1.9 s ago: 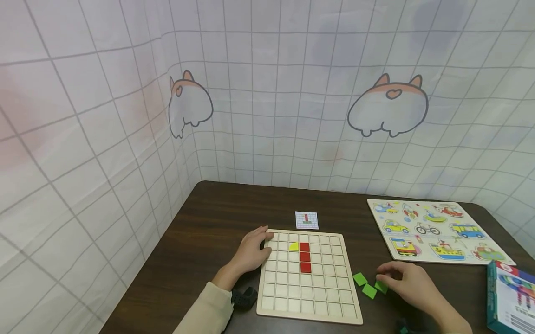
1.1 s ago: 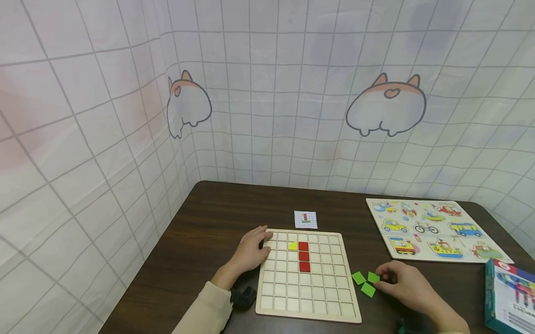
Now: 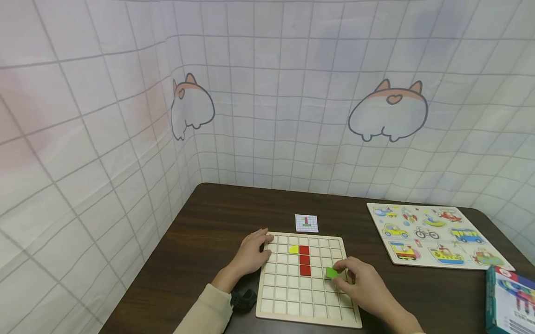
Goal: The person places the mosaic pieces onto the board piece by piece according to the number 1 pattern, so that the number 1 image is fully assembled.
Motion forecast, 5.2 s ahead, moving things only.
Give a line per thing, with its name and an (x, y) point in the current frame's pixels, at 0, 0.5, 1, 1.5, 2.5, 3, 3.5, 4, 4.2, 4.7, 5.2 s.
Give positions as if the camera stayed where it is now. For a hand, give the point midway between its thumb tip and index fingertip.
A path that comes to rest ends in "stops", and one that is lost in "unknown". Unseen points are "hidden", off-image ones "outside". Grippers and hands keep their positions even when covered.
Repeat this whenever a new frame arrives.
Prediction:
green square mosaic tile: (332, 274) (307, 279) (298, 280) (296, 280) stops
right hand: (329, 271) (306, 277) (297, 277) (296, 278) (293, 277) (303, 270) (330, 260) (358, 269) (357, 275) (354, 278) (355, 273)

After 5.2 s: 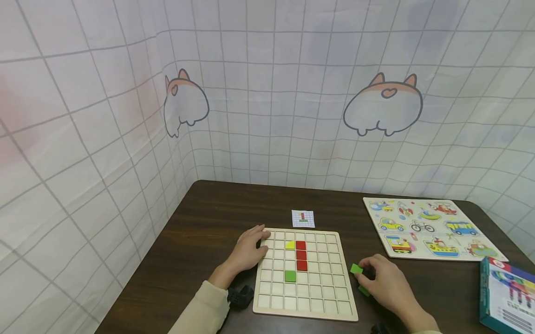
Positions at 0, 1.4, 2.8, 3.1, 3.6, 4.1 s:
green square mosaic tile: (356, 270) (308, 277) (302, 276) stops
right hand: (352, 267) (305, 271) (301, 273) (306, 269) (341, 263) (364, 275)

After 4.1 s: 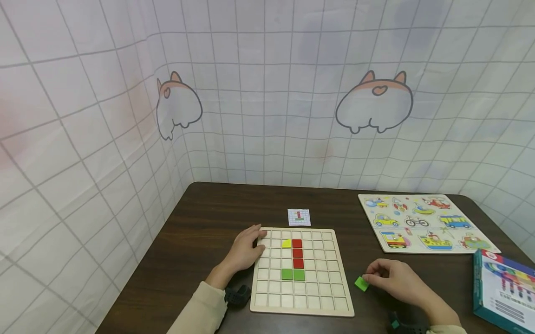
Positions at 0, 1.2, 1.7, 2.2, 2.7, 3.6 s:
green square mosaic tile: (362, 284) (355, 273) (339, 269) (322, 275) (316, 274) (311, 275)
right hand: (360, 271) (352, 271) (337, 268) (320, 273) (314, 274) (310, 272)

